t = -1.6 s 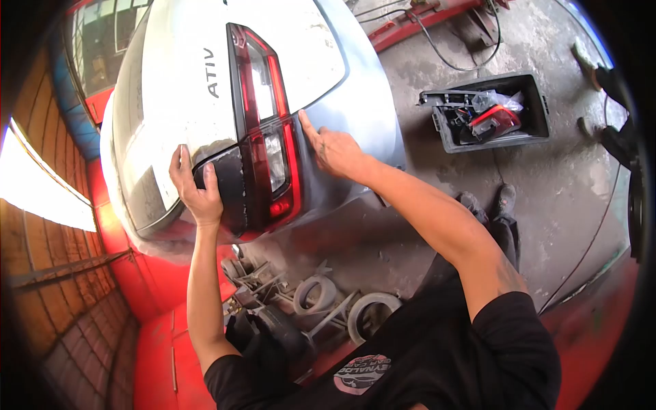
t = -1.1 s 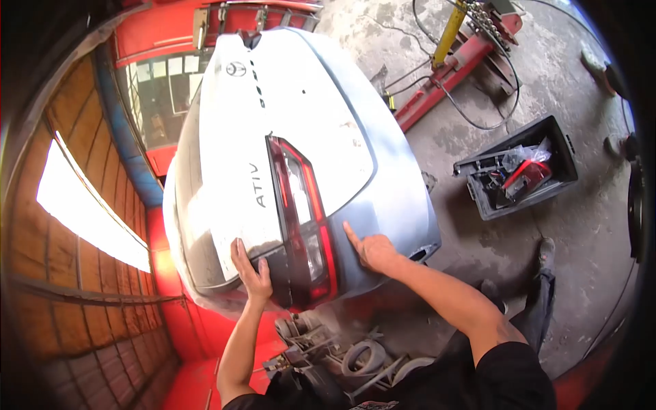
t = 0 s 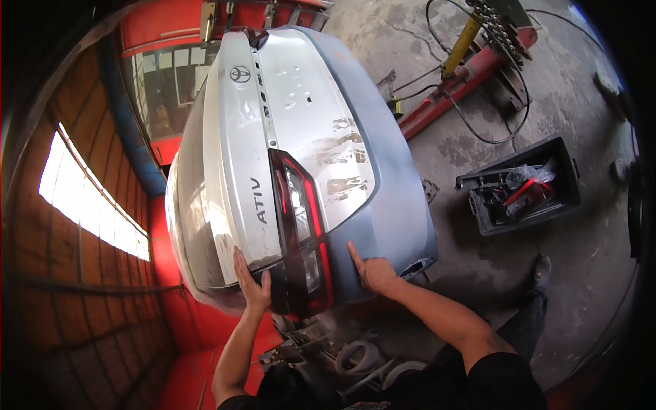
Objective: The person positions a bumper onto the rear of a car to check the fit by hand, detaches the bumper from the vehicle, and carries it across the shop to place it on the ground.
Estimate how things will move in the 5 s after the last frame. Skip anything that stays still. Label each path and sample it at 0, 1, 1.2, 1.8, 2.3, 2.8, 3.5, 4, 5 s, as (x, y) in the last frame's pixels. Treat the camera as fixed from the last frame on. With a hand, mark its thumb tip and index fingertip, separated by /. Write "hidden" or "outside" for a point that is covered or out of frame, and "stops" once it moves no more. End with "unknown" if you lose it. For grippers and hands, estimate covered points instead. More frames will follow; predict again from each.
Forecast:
gray-blue rear bumper: (398, 210) (384, 230) (381, 228) (378, 232) (372, 236) (365, 252) (364, 262) (364, 284) (368, 283)
left hand: (265, 268)/(239, 249) (266, 267)/(241, 250) (266, 267)/(242, 251) (265, 267)/(242, 253) (263, 268)/(242, 254) (259, 271)/(240, 258) (256, 275)/(238, 264) (238, 295)/(240, 286) (331, 303)/(340, 303)
right hand: (365, 271)/(353, 242) (355, 276)/(348, 245) (352, 277)/(347, 245) (352, 278)/(347, 245) (351, 281)/(346, 249) (357, 295)/(347, 263) (372, 309)/(358, 284) (387, 319)/(382, 302) (371, 241)/(380, 224)

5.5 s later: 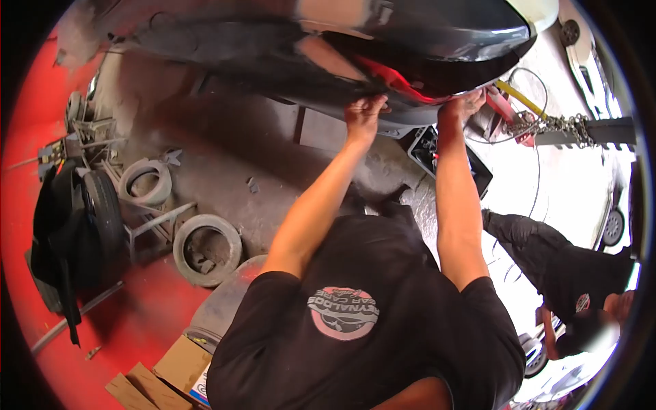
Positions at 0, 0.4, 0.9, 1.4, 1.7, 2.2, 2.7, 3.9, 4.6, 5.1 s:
gray-blue rear bumper: (410, 115) (401, 108) (410, 105) (392, 114) (424, 110) (411, 110) (428, 99) (422, 98) stops
left hand: (383, 94)/(384, 98) (348, 97)/(312, 91) (351, 98)/(312, 84) (425, 130)/(384, 89) (396, 121)/(391, 114) (396, 94)/(392, 101) (389, 93)/(388, 99) (497, 61)/(485, 29) (492, 59)/(480, 27) (484, 54)/(477, 26)
right hand: (478, 85)/(479, 82) (446, 103)/(451, 91) (435, 111)/(439, 95) (418, 166)/(419, 151) (436, 212)/(439, 201) (431, 241)/(434, 233) (453, 213)/(454, 204) (449, 229)/(446, 225) (443, 224)/(440, 219) (453, 225)/(451, 217)

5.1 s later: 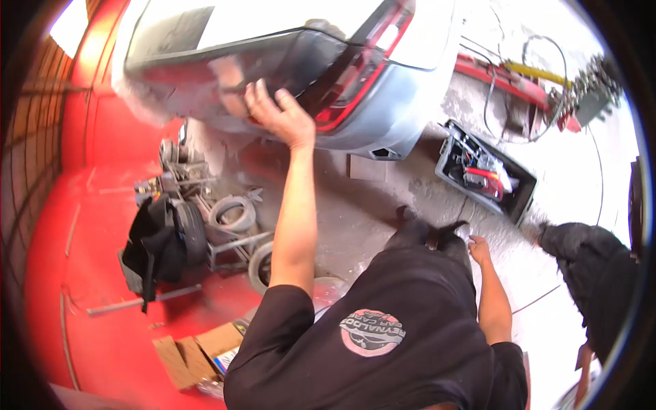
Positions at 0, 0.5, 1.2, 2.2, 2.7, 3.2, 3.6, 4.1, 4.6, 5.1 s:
left hand: (281, 89)/(261, 79) (293, 114)/(256, 116) (263, 129)/(244, 122) (283, 130)/(252, 125) (286, 133)/(252, 123) (298, 128)/(251, 120) unknown
right hand: (471, 241)/(471, 232) (482, 237)/(482, 227) (443, 230)/(445, 220) (434, 240)/(438, 232) (433, 237)/(437, 229) (436, 238)/(440, 231) (437, 237)/(441, 229) (436, 238)/(440, 230) (443, 231)/(445, 224) (475, 208)/(475, 202)

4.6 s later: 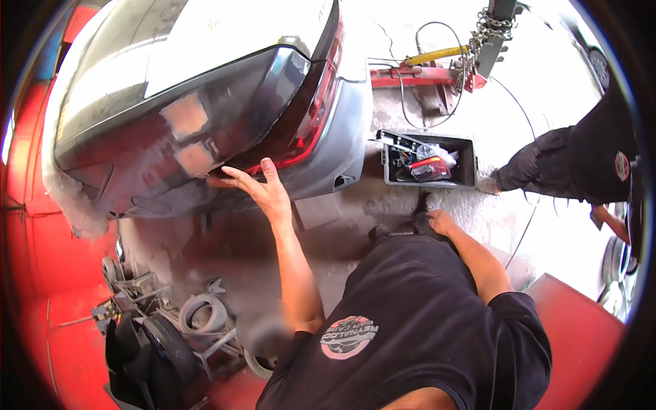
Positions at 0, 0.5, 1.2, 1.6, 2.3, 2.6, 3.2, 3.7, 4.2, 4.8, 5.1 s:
left hand: (270, 156)/(223, 166) (265, 125)/(225, 161) (262, 128)/(226, 163) (260, 132)/(227, 164) (258, 134)/(225, 165) (258, 134)/(218, 167) (267, 122)/(229, 160) unknown
right hand: (430, 217)/(427, 211) (445, 183)/(440, 180) (440, 168)/(436, 168) (441, 170)/(437, 171) (432, 174)/(431, 173) (436, 171)/(432, 172) (445, 173)/(443, 172) (448, 172)/(442, 170) (449, 169)/(446, 169) (446, 173)/(440, 170) (449, 168)/(443, 168)

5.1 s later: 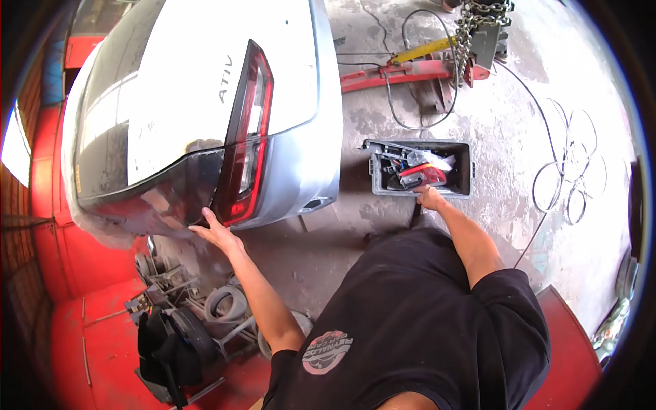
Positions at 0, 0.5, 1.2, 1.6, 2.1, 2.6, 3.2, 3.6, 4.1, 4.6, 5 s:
left hand: (205, 205)/(193, 224) (205, 207)/(191, 225) (204, 206)/(192, 223) (204, 207)/(193, 224) (204, 208)/(191, 222) (213, 158)/(184, 141) (197, 142)/(167, 136) (213, 124)/(166, 132) (206, 131)/(170, 135) (202, 136)/(171, 133) (207, 127)/(178, 114)
right hand: (419, 193)/(415, 191) (418, 203)/(417, 202) (415, 193)/(408, 186) (415, 190)/(407, 184) (413, 190)/(405, 183) (416, 173)/(415, 168) (387, 44)/(395, 44) (322, 29)/(326, 29) (386, 39)/(367, 33) (369, 142)/(367, 146) (405, 184)/(401, 184)

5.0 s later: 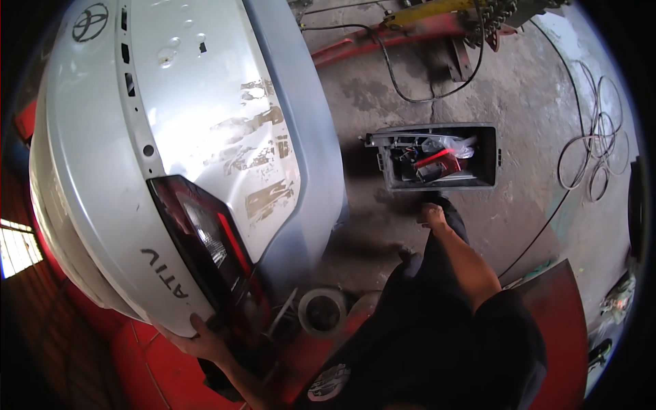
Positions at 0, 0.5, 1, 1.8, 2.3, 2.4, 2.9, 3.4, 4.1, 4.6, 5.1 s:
gray-blue rear bumper: (320, 174) (320, 174) (320, 174) (320, 174) (320, 174) (320, 174) (314, 178) (339, 176) (351, 185) (357, 190) (358, 190)
left hand: (189, 314)/(153, 317) (189, 318)/(152, 327) (193, 345)/(172, 345) (359, 292)/(359, 285) (357, 301)/(356, 291) (355, 306)/(353, 295) (326, 297)/(326, 290) (254, 280)/(255, 273) (236, 267)/(238, 261) stops
right hand: (424, 206)/(420, 202) (416, 224)/(410, 213) (398, 254)/(395, 238) (335, 279)/(327, 261) (312, 268)/(301, 239) (308, 267)/(295, 240) (272, 288)/(265, 260) (284, 258)/(268, 249) (296, 258)/(274, 257) (288, 262)/(269, 259) (307, 226)/(298, 207)

